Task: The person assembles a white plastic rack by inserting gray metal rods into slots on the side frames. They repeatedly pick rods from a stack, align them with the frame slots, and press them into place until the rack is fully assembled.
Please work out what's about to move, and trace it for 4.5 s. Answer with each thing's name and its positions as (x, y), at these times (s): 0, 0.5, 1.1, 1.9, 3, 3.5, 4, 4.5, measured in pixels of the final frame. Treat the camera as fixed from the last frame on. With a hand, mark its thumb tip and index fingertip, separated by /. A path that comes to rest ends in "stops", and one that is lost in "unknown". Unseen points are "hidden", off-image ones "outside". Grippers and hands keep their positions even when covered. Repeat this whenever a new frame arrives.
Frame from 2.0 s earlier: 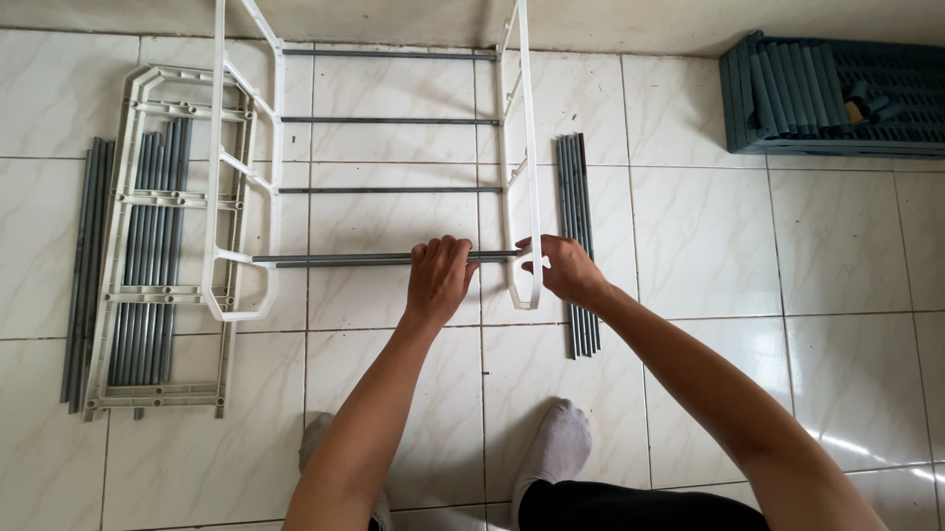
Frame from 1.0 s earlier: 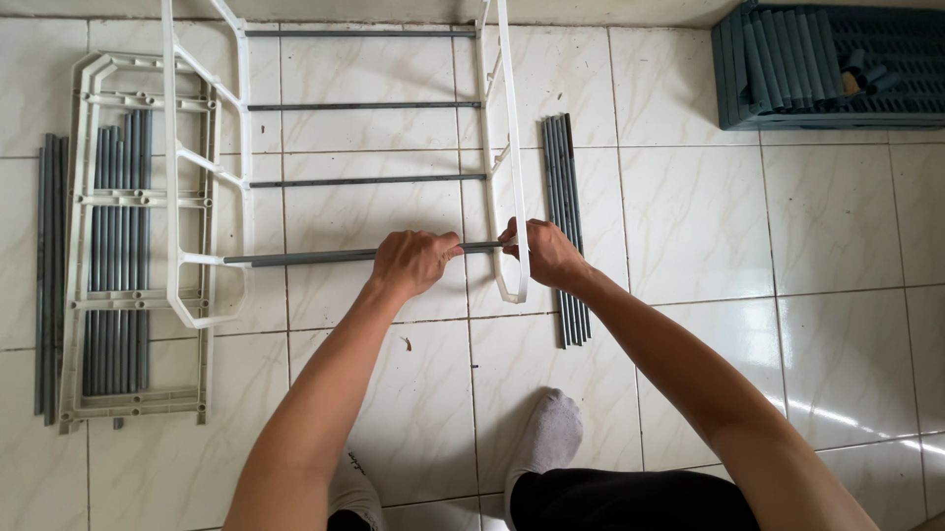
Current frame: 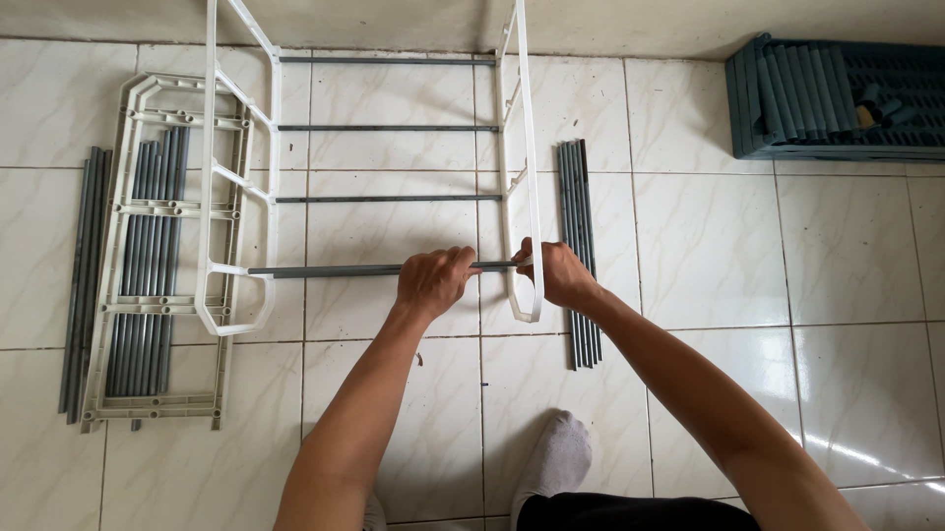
white plastic rack with gray rods: (378, 167) (380, 166) (378, 170) (373, 169) (375, 166) (376, 176) (376, 176) (396, 189)
gray metal rod: (381, 267) (383, 266) (381, 271) (378, 270) (384, 256) (385, 283) (385, 283) (408, 284)
left hand: (478, 267)/(459, 268) (478, 268)/(463, 264) (477, 269)/(466, 271) (478, 269)/(468, 264) (476, 250)/(460, 252) (448, 262)/(457, 248) (321, 268)/(318, 242) (256, 282)/(214, 238)
right hand: (523, 264)/(521, 259) (522, 265)/(523, 259) (516, 270)/(519, 257) (516, 267)/(522, 256) (518, 269)/(523, 256) (556, 205)/(541, 189) (398, 229)/(374, 205) (301, 311)/(286, 278)

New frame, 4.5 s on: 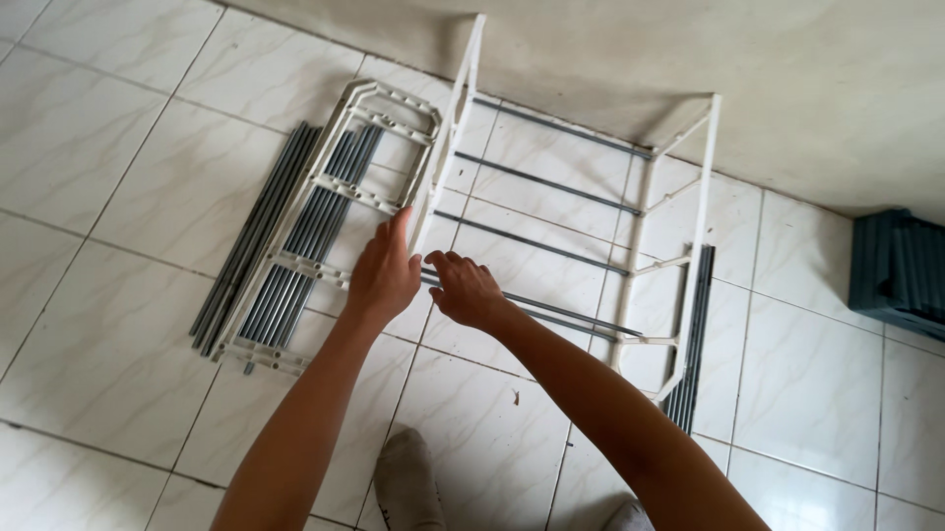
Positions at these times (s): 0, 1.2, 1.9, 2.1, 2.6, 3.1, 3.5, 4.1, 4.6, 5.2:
gray metal rod: (532, 304) (531, 286) (528, 290) (532, 284) (533, 289) (548, 279) (533, 277) (590, 220) (705, 214) (727, 254)
left hand: (418, 256)/(405, 209) (402, 259)/(399, 250) (399, 263)/(411, 222) (401, 264)/(410, 221) (398, 262)/(409, 220) (399, 259)/(405, 218) (423, 261)/(428, 233) (451, 254)/(439, 251) (649, 255)/(634, 249) (726, 312)/(708, 302)
right hand: (435, 294)/(432, 262) (425, 271)/(433, 266) (426, 274)/(427, 271) (426, 272)/(434, 273) (429, 269)/(438, 267) (458, 255)/(468, 256) (435, 260)/(440, 256) (538, 239)/(521, 226) (687, 241)/(699, 209) (726, 252)/(723, 245)

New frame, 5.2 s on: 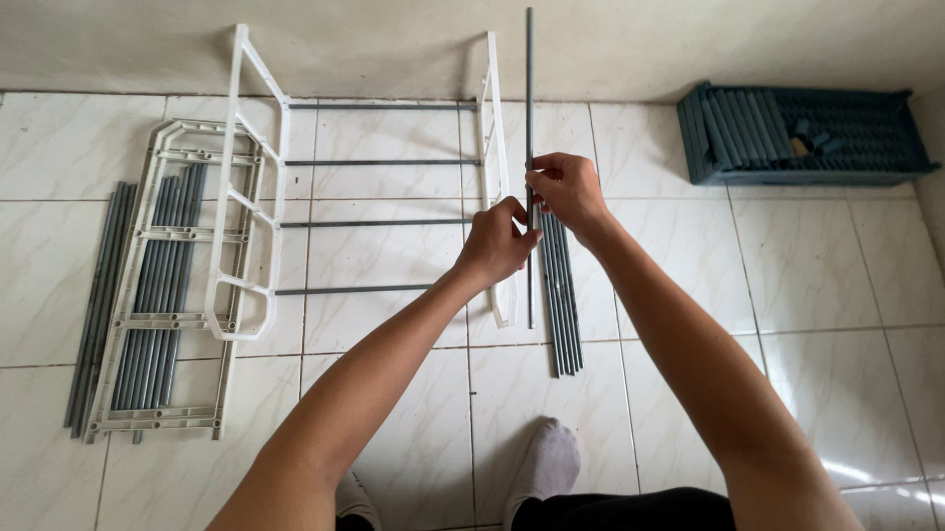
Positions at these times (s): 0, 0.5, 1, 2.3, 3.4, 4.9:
white plastic rack with gray rods: (372, 189) (381, 178) (389, 168) (385, 182) (409, 197) (404, 181)
gray metal rod: (530, 174) (559, 216) (548, 269) hidden hidden hidden
gray metal rod: (381, 288) (381, 288) (381, 288) (381, 288) (437, 326) (450, 317)
left hand: (541, 229)/(528, 225) (527, 246)/(520, 204) (527, 247)/(524, 216) (518, 238)/(505, 232) (452, 164)/(426, 178) (408, 161)/(381, 88)
right hand: (528, 172)/(530, 167) (558, 232)/(563, 227) (547, 270)/(554, 264) (516, 246)/(515, 225) (538, 190)/(534, 175) (450, 169)/(442, 168)

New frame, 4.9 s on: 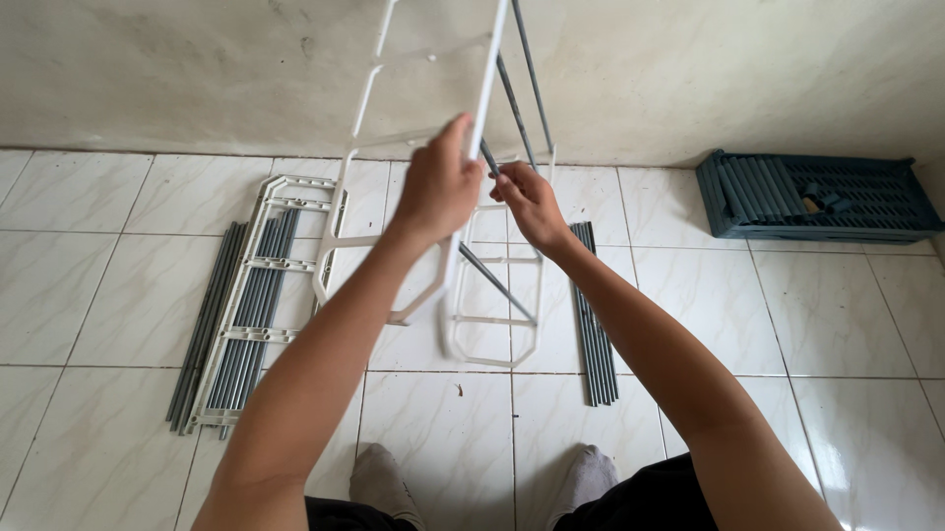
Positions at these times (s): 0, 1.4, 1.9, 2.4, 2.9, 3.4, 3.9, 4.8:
white plastic rack with gray rods: (465, 184) (452, 202) (450, 196) stops
gray metal rod: (495, 282) (444, 281) (444, 281) (449, 280) (441, 271) (436, 277) stops
left hand: (478, 157)/(464, 111) (347, 230)/(333, 207) (347, 222)/(337, 201) (362, 216)/(347, 190) (525, 267)/(518, 251) (522, 272)/(518, 267) stops
right hand: (500, 177)/(493, 178) (484, 211)/(474, 209) (481, 211)/(471, 207) (517, 226)/(521, 200) (570, 257)/(552, 268) (558, 255)/(551, 281) stops

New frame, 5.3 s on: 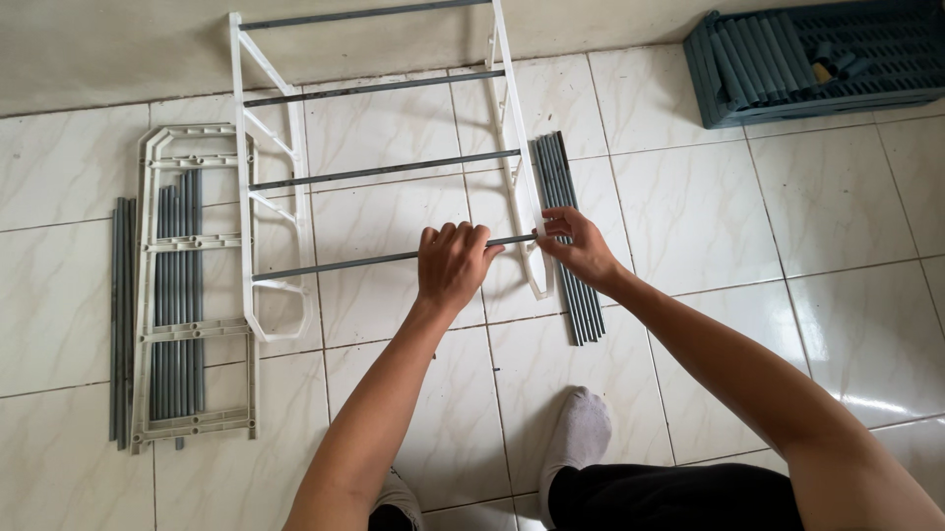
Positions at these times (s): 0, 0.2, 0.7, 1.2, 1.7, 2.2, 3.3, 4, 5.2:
white plastic rack with gray rods: (387, 150) (391, 145) (395, 147) (390, 143) (388, 148) (388, 148) (391, 157) (377, 167) (377, 180)
gray metal rod: (394, 257) (395, 252) (396, 252) (393, 250) (393, 254) (400, 245) (445, 252) (444, 260) (473, 237)
left hand: (502, 248)/(481, 242) (498, 244)/(479, 243) (500, 242)/(476, 242) (492, 243)/(470, 241) (491, 241)/(465, 246) (498, 233)/(471, 234) (270, 279)/(250, 260) (264, 291)/(256, 274) (236, 298)/(224, 270)
right hand: (539, 238)/(545, 216) (538, 250)/(546, 210) (543, 249)/(549, 212) (544, 248)/(550, 203) (546, 246)/(549, 203) (541, 246)/(550, 203) (304, 289)/(295, 273) (283, 294)/(282, 284) (338, 260)/(353, 260)

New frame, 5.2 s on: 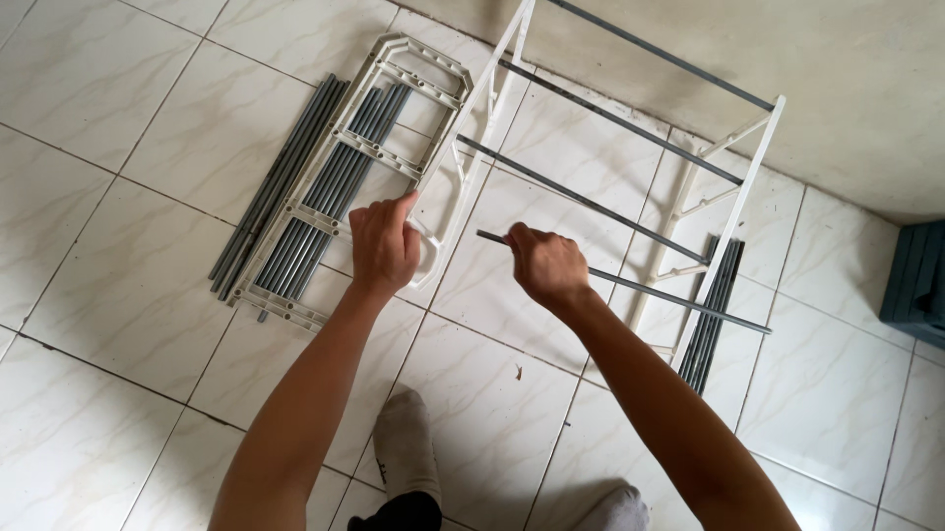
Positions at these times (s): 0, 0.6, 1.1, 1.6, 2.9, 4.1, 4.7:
white plastic rack with gray rods: (583, 192) (606, 175) (606, 175) (606, 175) (601, 168) (570, 188) (560, 190)
gray metal rod: (620, 282) (674, 260) (811, 239) (825, 244) (672, 329) hidden hidden
left hand: (407, 222)/(415, 194) (440, 238)/(437, 204) (651, 260)/(626, 261) (734, 321)/(705, 332) (709, 312)/(726, 255) (612, 235)/(611, 223) (636, 256)/(629, 239)
right hand: (508, 238)/(518, 245) (553, 253)/(559, 245) (669, 255)/(664, 244) (804, 250)/(776, 247) (667, 329)/(675, 341) (677, 285)/(709, 250) (675, 289)/(709, 235)

